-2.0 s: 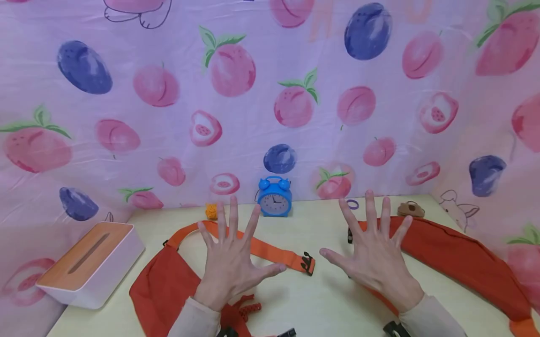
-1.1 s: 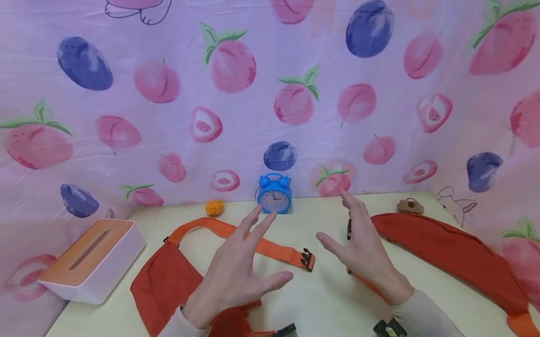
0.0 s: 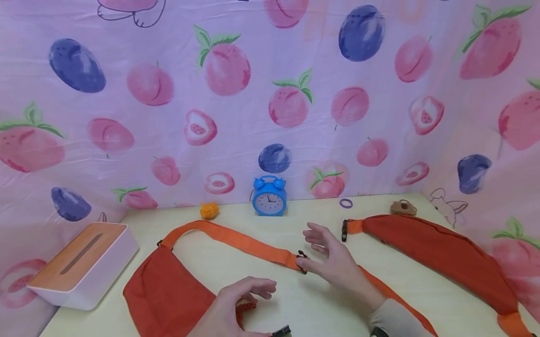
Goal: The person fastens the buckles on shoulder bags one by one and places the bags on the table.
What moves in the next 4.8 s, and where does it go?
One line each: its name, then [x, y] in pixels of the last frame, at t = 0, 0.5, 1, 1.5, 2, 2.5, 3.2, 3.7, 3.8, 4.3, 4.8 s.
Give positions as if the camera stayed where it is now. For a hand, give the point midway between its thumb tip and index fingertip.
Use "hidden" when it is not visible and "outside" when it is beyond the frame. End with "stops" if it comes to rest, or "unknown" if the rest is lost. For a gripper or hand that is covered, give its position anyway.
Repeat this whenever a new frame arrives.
left hand: [273, 289] [272, 301] [273, 300] [272, 301] [274, 302] [279, 309] [276, 292] [273, 272] [273, 270] [275, 263] [275, 264]
right hand: [299, 235] [296, 249] [298, 254] [298, 253] [298, 250] [298, 251] [297, 246] [294, 247] [293, 248] [289, 254] [286, 259]

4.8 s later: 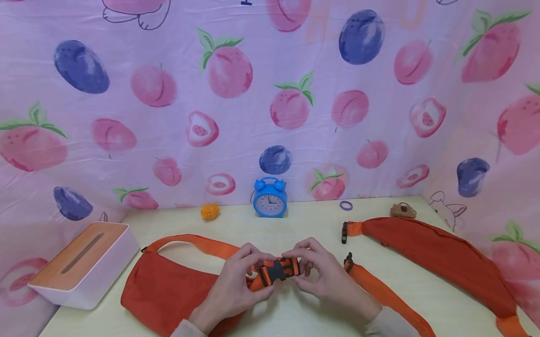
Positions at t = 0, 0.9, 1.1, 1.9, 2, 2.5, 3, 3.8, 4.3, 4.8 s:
right hand: [286, 260] [289, 259] [289, 260] [288, 261] [288, 262] [288, 263] [287, 264] [286, 264] [286, 263] [292, 248]

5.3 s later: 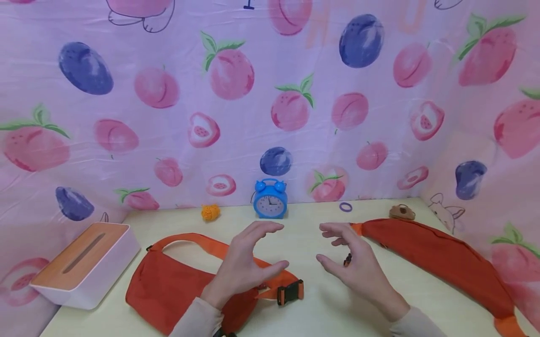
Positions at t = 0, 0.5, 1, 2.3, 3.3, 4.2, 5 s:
rust-orange waist bag: [440, 256] [440, 256] [440, 256] [439, 252] [435, 253] [429, 254] [424, 258]
left hand: [285, 239] [312, 223] [329, 219] [344, 231] [339, 231] [339, 230] [334, 234]
right hand: [314, 235] [335, 235] [348, 240] [345, 256] [344, 264] [351, 253] [356, 244]

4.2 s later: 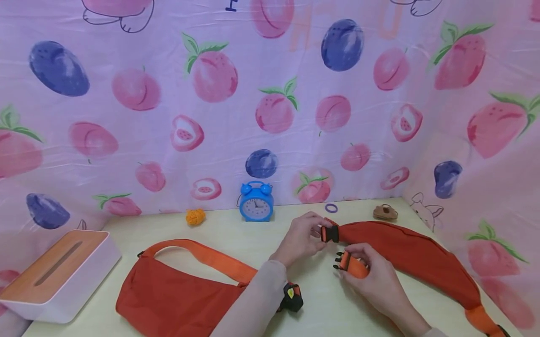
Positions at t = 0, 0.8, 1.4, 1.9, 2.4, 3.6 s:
left hand: [325, 231] [319, 235] [321, 240] [322, 245] [324, 247] [321, 240]

